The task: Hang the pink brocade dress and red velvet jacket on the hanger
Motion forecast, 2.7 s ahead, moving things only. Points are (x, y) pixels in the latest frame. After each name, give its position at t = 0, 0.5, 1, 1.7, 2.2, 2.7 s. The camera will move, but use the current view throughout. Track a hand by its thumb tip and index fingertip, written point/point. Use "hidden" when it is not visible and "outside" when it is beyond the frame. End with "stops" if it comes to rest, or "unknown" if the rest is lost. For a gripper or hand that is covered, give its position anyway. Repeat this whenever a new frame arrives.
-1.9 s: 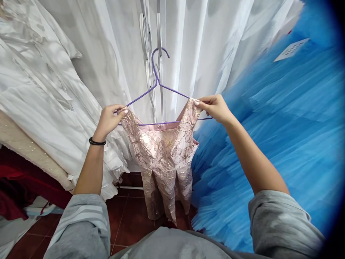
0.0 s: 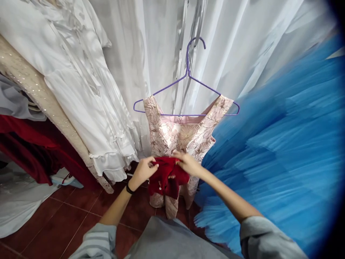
red velvet jacket: (167, 177) (180, 167) (190, 158) (124, 183) (116, 104) (137, 121)
left hand: (159, 166)/(154, 167) (161, 173)/(159, 160) (158, 170)/(159, 169) (99, 160)/(98, 159) (93, 82)/(85, 78) unknown
right hand: (179, 164)/(170, 163) (192, 122)/(185, 124) (217, 119)/(208, 111) (120, 159)/(115, 157) (138, 63)/(136, 62) (155, 58)/(156, 66)

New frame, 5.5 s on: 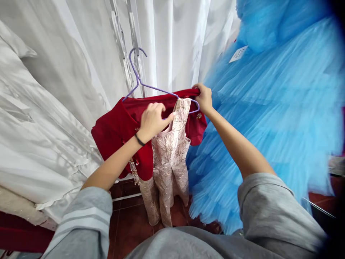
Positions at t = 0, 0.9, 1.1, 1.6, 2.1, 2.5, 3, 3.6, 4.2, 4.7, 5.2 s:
red velvet jacket: (132, 129) (133, 133) (135, 134) (155, 133) (147, 138) (141, 131) (143, 133) (145, 133) (150, 135) stops
left hand: (171, 112)/(163, 112) (162, 94)/(163, 103) (162, 95)/(156, 107) (161, 106)/(159, 108) (117, 105)/(118, 104) (107, 94)/(108, 93) (116, 93)/(118, 92) (133, 121)/(136, 123) (149, 122)/(148, 111) (140, 125)/(138, 132) (135, 130)/(129, 136)
right hand: (191, 99)/(188, 95) (177, 121)/(177, 125) (183, 120)/(185, 117) (200, 116)/(203, 120) (161, 102)/(161, 87) (173, 80)/(169, 83) (161, 82)/(159, 83) (165, 136)/(159, 128) (135, 149)/(129, 141) (178, 165)/(179, 165) (166, 168)/(170, 173)

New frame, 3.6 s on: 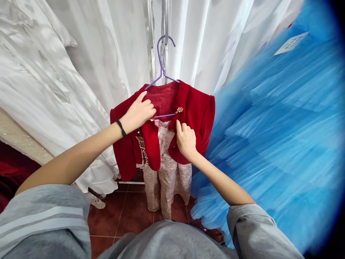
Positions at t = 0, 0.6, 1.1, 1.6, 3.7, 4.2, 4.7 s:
pink brocade dress: (167, 173) (167, 173) (167, 173) (167, 173) (167, 173) (166, 157) (166, 153)
red velvet jacket: (162, 126) (166, 128) (165, 126) (165, 128) hidden hidden (166, 211)
left hand: (152, 112)/(154, 114) (167, 115)/(168, 104) (158, 117)/(155, 123) (152, 122)/(146, 126) unknown
right hand: (181, 132)/(176, 123) (149, 140)/(145, 131) (189, 162)/(190, 163) (176, 163)/(180, 169) unknown

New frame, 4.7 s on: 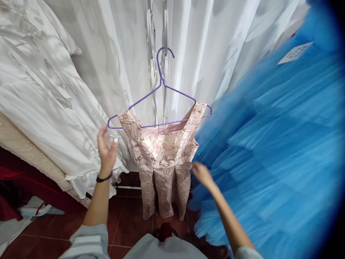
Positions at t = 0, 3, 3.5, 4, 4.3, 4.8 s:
pink brocade dress: (164, 162) hidden (158, 209) (154, 199) (150, 178) (153, 164)

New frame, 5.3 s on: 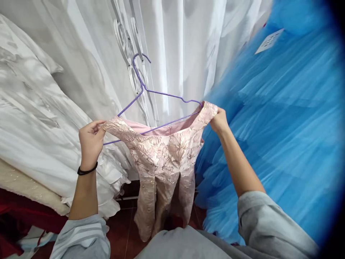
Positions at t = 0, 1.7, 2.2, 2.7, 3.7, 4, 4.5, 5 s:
pink brocade dress: (165, 164) hidden (155, 163) stops
red velvet jacket: (171, 230) (171, 230) (171, 213) (171, 198) (156, 194) (145, 210) (159, 205) (191, 178)

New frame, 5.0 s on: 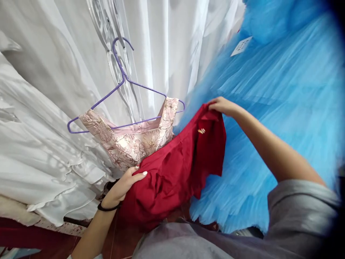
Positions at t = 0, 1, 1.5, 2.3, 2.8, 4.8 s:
red velvet jacket: (175, 169) (185, 141) (186, 114) (141, 114) (135, 107) (134, 125)
right hand: (208, 110)/(204, 110) (181, 124)/(181, 122) (165, 92)/(167, 89) (154, 109)/(149, 104) (183, 79)/(177, 77) (159, 132)/(161, 130)

